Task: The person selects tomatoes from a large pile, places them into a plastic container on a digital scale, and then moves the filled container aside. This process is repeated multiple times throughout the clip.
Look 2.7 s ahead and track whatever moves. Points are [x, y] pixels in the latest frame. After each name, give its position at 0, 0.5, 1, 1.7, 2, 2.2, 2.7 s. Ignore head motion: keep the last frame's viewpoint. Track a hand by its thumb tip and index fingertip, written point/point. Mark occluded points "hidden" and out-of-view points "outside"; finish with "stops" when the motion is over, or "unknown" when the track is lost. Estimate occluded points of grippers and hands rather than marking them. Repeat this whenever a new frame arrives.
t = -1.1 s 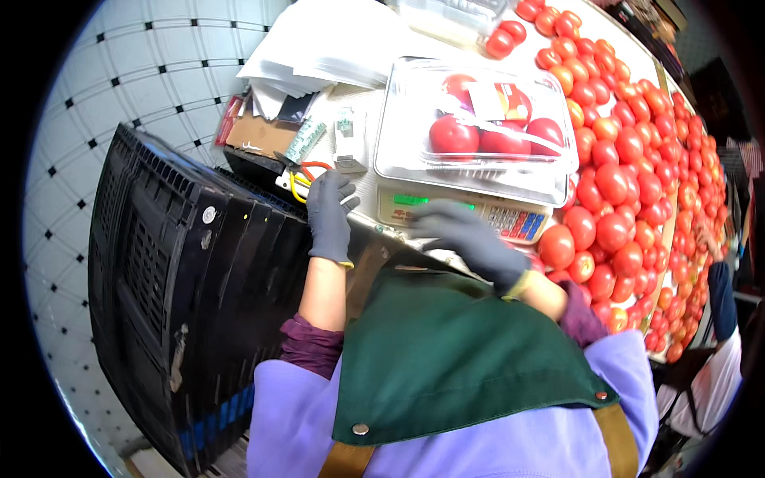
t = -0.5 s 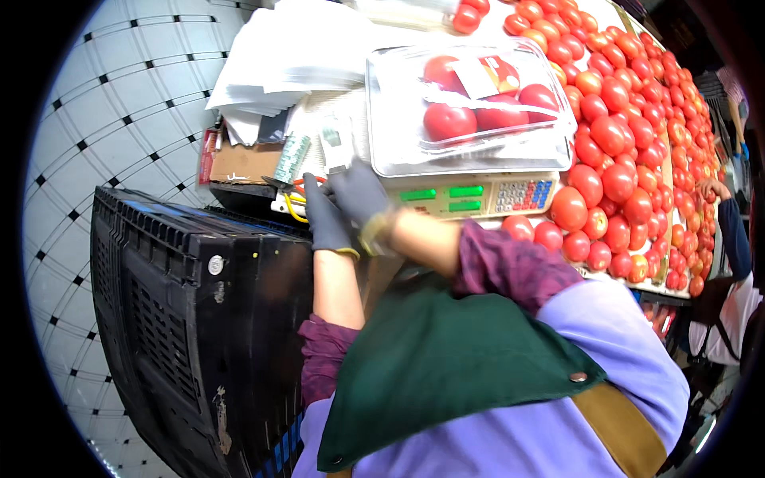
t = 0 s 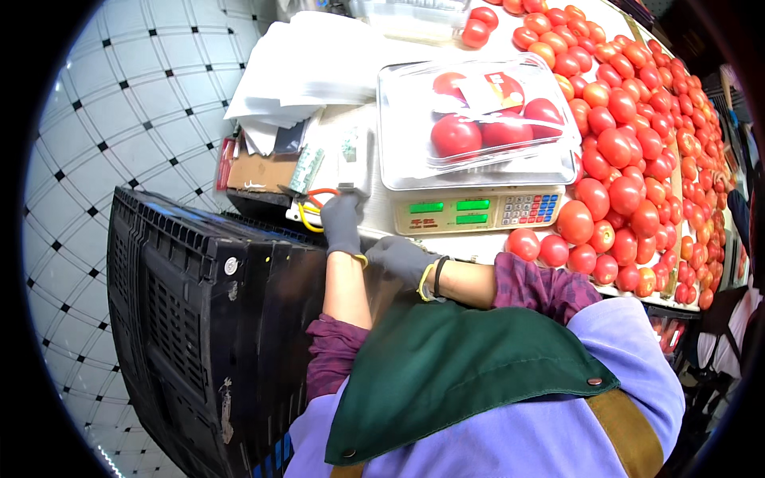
clear plastic clamshell of tomatoes: [493, 114] [505, 112] [510, 103] [540, 136] [644, 343] [637, 394] hidden
left hand: [354, 198]/[357, 197] [472, 134]/[470, 104] [409, 134]/[432, 101] [487, 103]/[495, 92] [637, 322]/[657, 288] [643, 367]/[649, 358] [627, 366]/[623, 369]
right hand: [367, 253]/[370, 259] [499, 217]/[496, 226] [509, 144]/[496, 154] [565, 151]/[553, 135] [647, 366]/[648, 345] [635, 414]/[634, 397] [669, 375]/[672, 376]

